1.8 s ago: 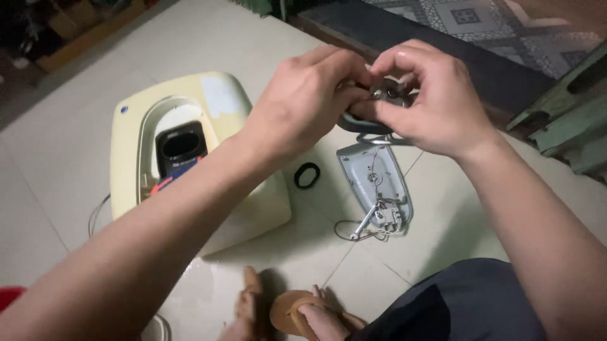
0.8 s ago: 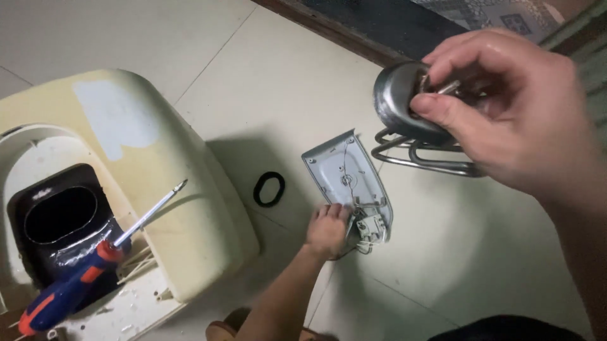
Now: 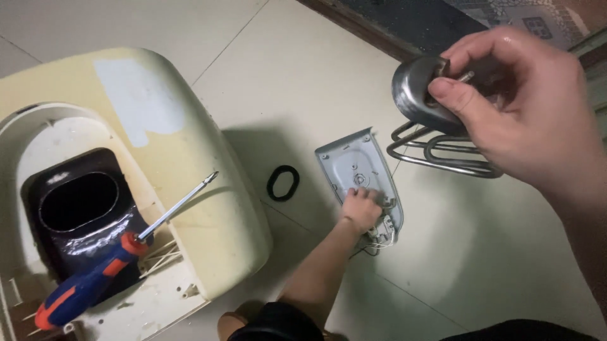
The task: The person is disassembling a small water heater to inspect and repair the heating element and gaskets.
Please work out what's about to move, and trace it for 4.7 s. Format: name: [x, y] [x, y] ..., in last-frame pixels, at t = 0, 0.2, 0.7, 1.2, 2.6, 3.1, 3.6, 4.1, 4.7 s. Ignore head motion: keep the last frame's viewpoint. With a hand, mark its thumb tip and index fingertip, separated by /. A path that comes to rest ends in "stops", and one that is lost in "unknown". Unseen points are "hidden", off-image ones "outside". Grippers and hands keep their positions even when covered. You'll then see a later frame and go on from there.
metal heating element with oval flange: [434, 102] [416, 99] [452, 96] [433, 101] [416, 197] [364, 190] [297, 212] [298, 203] [301, 177]
left hand: [372, 215]/[373, 206] [365, 221]/[363, 220] [360, 214]/[354, 219] [366, 210]/[370, 198] [385, 215]/[367, 176] [319, 197]/[323, 161] [261, 225]/[249, 187] [277, 249]/[269, 172] [253, 201]/[267, 170]
right hand: [438, 85]/[449, 72] [422, 90]/[429, 69] [460, 80]/[462, 68] [442, 75]/[448, 66] [384, 185]/[382, 162] [337, 193]/[331, 159] [295, 263]/[264, 177] [283, 243]/[266, 164] [286, 217]/[265, 160]

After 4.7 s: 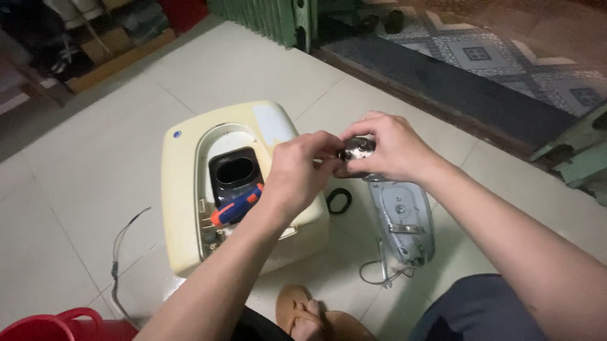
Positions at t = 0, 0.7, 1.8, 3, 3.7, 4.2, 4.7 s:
metal heating element with oval flange: [357, 152] [352, 166] [360, 167] [391, 181] [372, 198] [362, 208] [375, 199]
left hand: [332, 163]/[340, 148] [332, 170]/[336, 161] [345, 174]/[341, 171] [355, 178]/[361, 176] [348, 198]/[346, 199] [353, 221]/[362, 195] [357, 210]/[352, 196]
right hand: [347, 170]/[340, 142] [345, 179]/[335, 148] [343, 196]/[345, 167] [364, 207]/[362, 173] [345, 221]/[356, 190] [360, 235]/[361, 210] [360, 226]/[362, 195]

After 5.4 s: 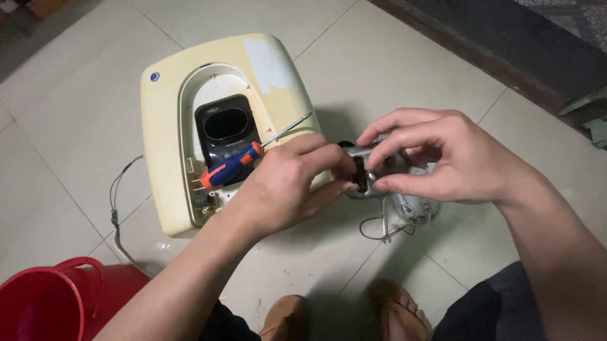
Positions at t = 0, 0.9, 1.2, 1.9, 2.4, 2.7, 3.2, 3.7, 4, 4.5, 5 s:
metal heating element with oval flange: [372, 170] [369, 166] [367, 164] [363, 163] [361, 164] [361, 163] [362, 161] [355, 159] [352, 156] [347, 139] [345, 141]
left hand: [349, 183]/[347, 174] [354, 194]/[352, 157] [351, 190]/[350, 154] [344, 177]/[350, 153] [344, 167]/[347, 153] [345, 166]/[346, 151] [343, 168]/[342, 159] [337, 164]/[334, 156] [332, 164]/[333, 154] [329, 148]/[328, 135] [324, 150]/[327, 135]
right hand: [380, 187]/[367, 174] [366, 174]/[368, 164] [371, 174]/[358, 159] [358, 172]/[354, 159] [355, 173]/[359, 162] [361, 171]/[355, 161] [358, 168]/[358, 156] [352, 169]/[360, 160] [352, 163]/[352, 155] [344, 146]/[347, 137] [345, 147]/[349, 139]

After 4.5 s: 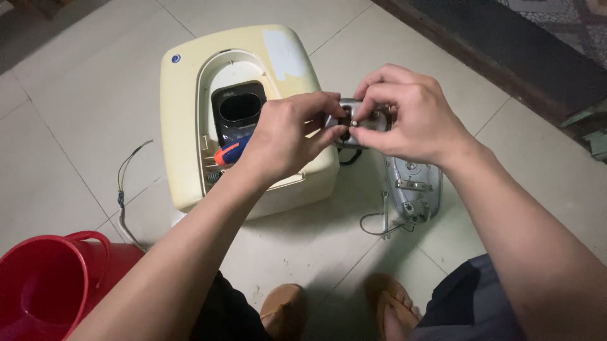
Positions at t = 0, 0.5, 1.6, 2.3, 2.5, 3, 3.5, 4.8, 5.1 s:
metal heating element with oval flange: [358, 122] [356, 124] [355, 120] [354, 120] [354, 120] [352, 124] [356, 112] [343, 95] [354, 93]
left hand: [340, 130]/[341, 117] [336, 132]/[339, 117] [334, 129]/[336, 113] [335, 128]/[338, 114] [335, 127]/[338, 115] [331, 129]/[332, 117] [353, 121]/[344, 107] [339, 103]/[329, 84] [346, 101]/[338, 86]
right hand: [355, 129]/[358, 119] [356, 129]/[361, 121] [350, 126]/[351, 118] [352, 125]/[354, 117] [349, 127]/[354, 119] [348, 151]/[337, 104] [356, 137]/[347, 90] [344, 116]/[327, 78] [346, 112]/[335, 76]

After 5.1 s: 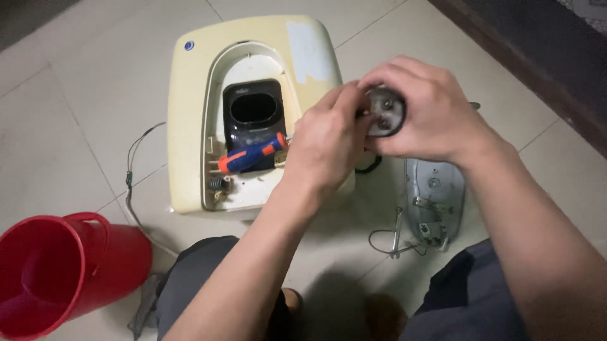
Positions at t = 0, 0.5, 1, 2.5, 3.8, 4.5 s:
metal heating element with oval flange: [381, 112] [421, 155] [391, 107] [330, 110] [361, 173] [328, 184]
left hand: [370, 120]/[364, 100] [414, 154]/[421, 126] [397, 122]/[386, 95] [327, 113]/[311, 107] [341, 181]/[343, 165] [324, 212]/[310, 172]
right hand: [370, 134]/[362, 91] [408, 169]/[400, 112] [399, 126]/[373, 82] [330, 137]/[313, 91] [361, 204]/[350, 155] [327, 211]/[324, 172]

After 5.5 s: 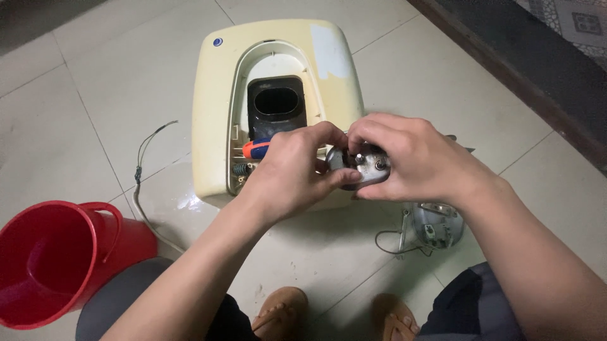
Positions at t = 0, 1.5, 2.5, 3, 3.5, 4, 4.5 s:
metal heating element with oval flange: [360, 165] [363, 161] [364, 160] [374, 162] [490, 95] [509, 83] [496, 87]
left hand: [354, 178]/[345, 153] [354, 172]/[349, 153] [352, 168]/[346, 149] [363, 164]/[359, 143] [399, 259]/[388, 254] [378, 246]/[386, 239] [385, 246]/[386, 240]
right hand: [361, 195]/[358, 152] [361, 164]/[359, 152] [364, 190]/[362, 141] [380, 196]/[373, 144] [455, 125]/[532, 66] [469, 117]/[537, 54] [540, 72]/[523, 54]

